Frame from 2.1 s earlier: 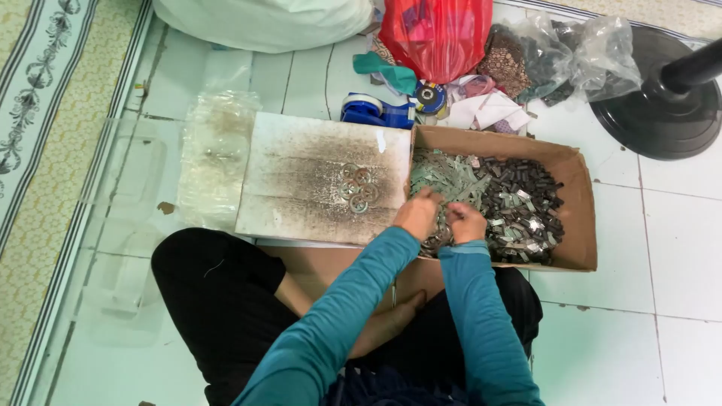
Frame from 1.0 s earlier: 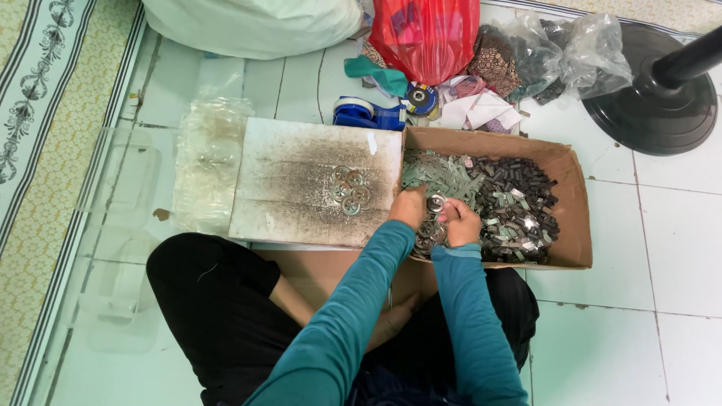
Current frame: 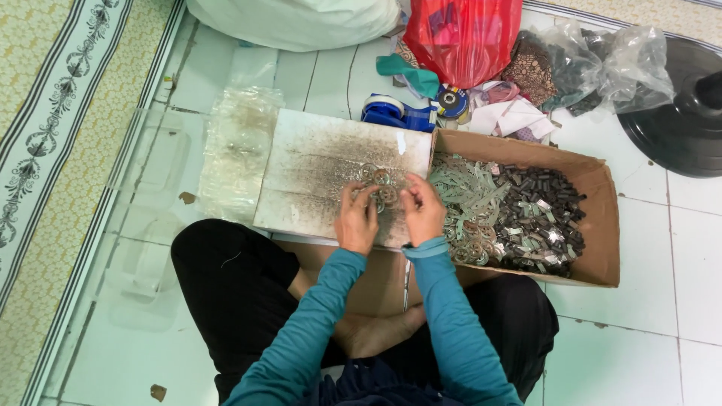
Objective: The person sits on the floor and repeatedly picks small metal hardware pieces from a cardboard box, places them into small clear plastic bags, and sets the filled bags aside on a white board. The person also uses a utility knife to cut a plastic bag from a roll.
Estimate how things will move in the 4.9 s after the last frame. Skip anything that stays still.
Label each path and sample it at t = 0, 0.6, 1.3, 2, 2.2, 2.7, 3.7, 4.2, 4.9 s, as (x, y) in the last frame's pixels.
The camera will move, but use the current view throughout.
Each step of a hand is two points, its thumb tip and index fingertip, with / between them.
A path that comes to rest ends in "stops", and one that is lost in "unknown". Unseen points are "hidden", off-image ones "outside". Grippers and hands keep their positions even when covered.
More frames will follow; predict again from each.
left hand: (372, 202)/(378, 188) (446, 217)/(443, 222) (410, 201)/(418, 191) (458, 214)/(467, 211) (449, 225)/(448, 220) (447, 227)/(444, 225) (319, 196)/(324, 179) (227, 236)/(223, 224) (223, 174)/(225, 179)
right hand: (404, 192)/(407, 176) (452, 226)/(455, 218) (417, 195)/(418, 189) (468, 208)/(470, 202) (461, 219)/(459, 208) (458, 227)/(456, 221) (359, 179)/(357, 168) (243, 192)/(239, 189) (262, 127)/(261, 113)

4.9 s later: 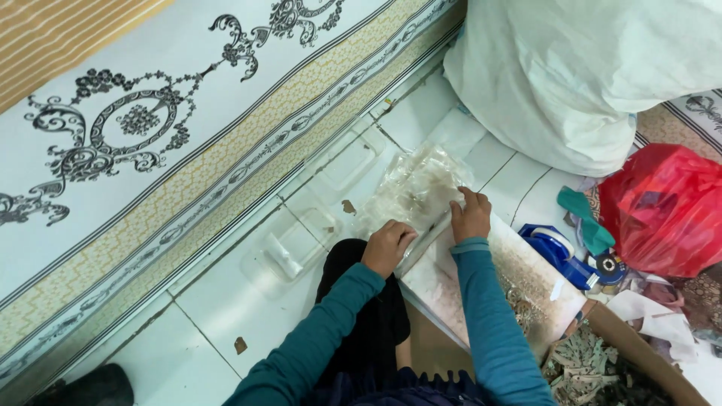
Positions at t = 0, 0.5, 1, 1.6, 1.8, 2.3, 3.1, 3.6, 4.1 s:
small clear plastic bag: (420, 203) (425, 200) (486, 230) (548, 308) (528, 318) (513, 340) (512, 343) (537, 328) (524, 328)
left hand: (416, 234)/(412, 235) (399, 229)/(400, 223) (423, 239)/(415, 222) (479, 295)/(481, 293) (499, 317)/(496, 310) (538, 351)/(534, 303) (535, 356)/(542, 327) (532, 360)/(548, 370) (533, 332)/(538, 338)
right hand: (454, 202)/(461, 190) (455, 190)/(460, 192) (557, 254)/(567, 250) (658, 359)/(683, 352) (604, 336)/(633, 328) (521, 384)/(533, 381) (547, 370)/(565, 368) (595, 353)/(613, 352) (512, 327)/(526, 318)

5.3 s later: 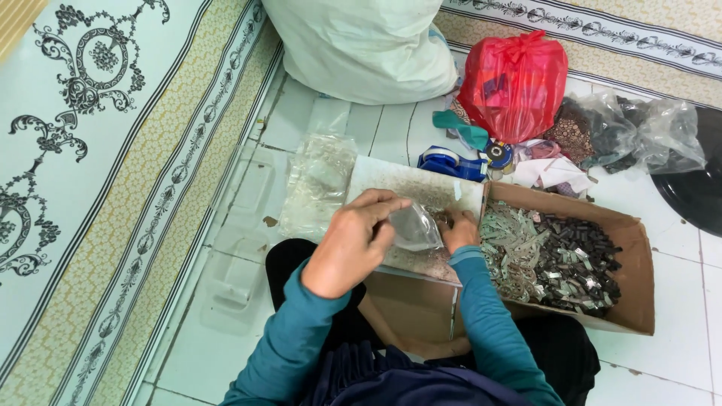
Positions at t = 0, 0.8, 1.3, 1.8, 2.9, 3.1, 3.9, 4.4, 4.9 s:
small clear plastic bag: (413, 228) (417, 216) (419, 219) (420, 223) (409, 217) (410, 219) (417, 203) (424, 203) (427, 191)
silver metal ring: hidden hidden hidden hidden (446, 204) (417, 202) hidden hidden hidden
silver metal ring: hidden hidden hidden hidden hidden hidden (439, 243) (425, 194) hidden
left hand: (385, 220)/(407, 203) (403, 207)/(412, 192) (394, 216)/(409, 195) (407, 216)/(413, 201) (393, 208)/(400, 193) (395, 202)/(402, 187) (395, 200)/(405, 180) (404, 196)/(411, 181) (401, 191)/(415, 162)
right hand: (441, 220)/(448, 211) (453, 209)/(453, 199) (443, 240)/(454, 226) (438, 216)/(441, 204) (450, 205)/(458, 198) (425, 201)/(431, 191) (438, 242)/(438, 235) (449, 191)/(448, 179) (422, 240)/(429, 224)

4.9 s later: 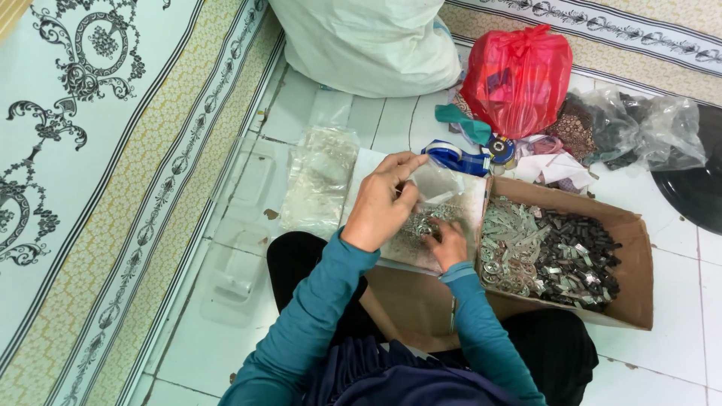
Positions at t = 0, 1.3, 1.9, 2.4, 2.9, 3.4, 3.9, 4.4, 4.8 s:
small clear plastic bag: (434, 186) (441, 187) (430, 202) (443, 192) (423, 198) (427, 193) (421, 201) (425, 197) (445, 187)
silver metal ring: hidden (439, 240) (461, 199) hidden hidden hidden hidden hidden hidden
silver metal ring: hidden hidden hidden hidden hidden hidden (432, 226) (427, 189) hidden
left hand: (408, 185)/(422, 156) (417, 184)/(431, 156) (411, 198)/(418, 179) (420, 187)/(434, 162) (405, 193)/(414, 175) (407, 188)/(416, 169) (402, 193)/(410, 175) (407, 189)/(414, 170) (423, 184)/(435, 159)
right hand: (424, 236)/(431, 220) (434, 242)/(444, 230) (466, 201)/(472, 193) (440, 224)/(450, 213) (447, 226)/(454, 222) (454, 185)/(456, 178) (426, 227)/(432, 216) (445, 186)/(452, 172) (434, 226)/(446, 222)

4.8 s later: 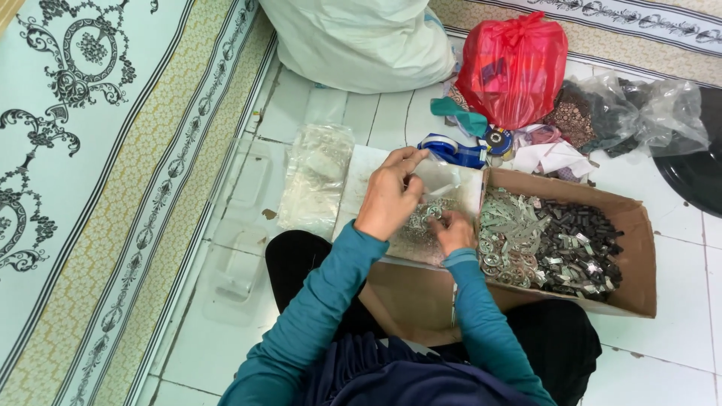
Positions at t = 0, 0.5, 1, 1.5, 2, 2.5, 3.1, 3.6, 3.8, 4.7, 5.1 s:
small clear plastic bag: (434, 180) (422, 195) (428, 184) (423, 191) (428, 189) (430, 181) (428, 182) (422, 186) (425, 184) (439, 141) (427, 203)
silver metal ring: hidden hidden hidden (437, 215) (428, 180) hidden hidden hidden hidden hidden hidden
silver metal ring: hidden hidden hidden hidden hidden (429, 217) (448, 208) hidden hidden hidden hidden
left hand: (412, 178)/(423, 152) (402, 190)/(414, 178) (404, 175)/(417, 160) (402, 180)/(412, 166) (407, 174)/(415, 158) (408, 173)/(418, 156) (406, 174)/(417, 153) (399, 172)/(409, 150) (404, 175)/(416, 152) (346, 190)/(353, 176) (352, 192)/(359, 178)
right hand: (430, 220)/(443, 216) (448, 207)/(454, 205) (450, 179)/(453, 174) (433, 217)/(443, 211) (453, 167)/(463, 159) (424, 216)/(428, 213) (445, 210)/(455, 203) (437, 191)/(463, 152) (394, 213)/(412, 187) (439, 146)/(440, 144) (433, 215)/(430, 207)

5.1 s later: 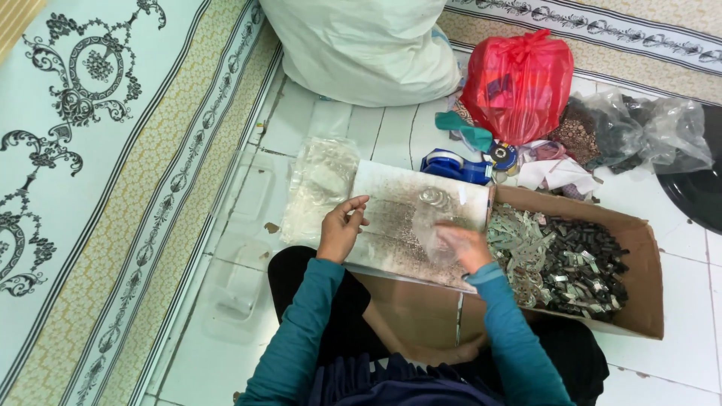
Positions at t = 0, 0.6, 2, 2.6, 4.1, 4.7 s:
small clear plastic bag: (434, 223) (429, 265) (436, 247) (436, 246) (432, 240) (431, 243)
left hand: (359, 212)/(366, 198) (450, 257)/(460, 234) (417, 266)/(417, 264) (417, 269)/(417, 268) (428, 285)/(433, 254) (428, 276)/(428, 262)
right hand: (441, 236)/(437, 227) (440, 292)/(428, 279) (466, 265)/(465, 258) (463, 242)/(464, 239) (439, 262)/(441, 251) (437, 278)/(436, 269)

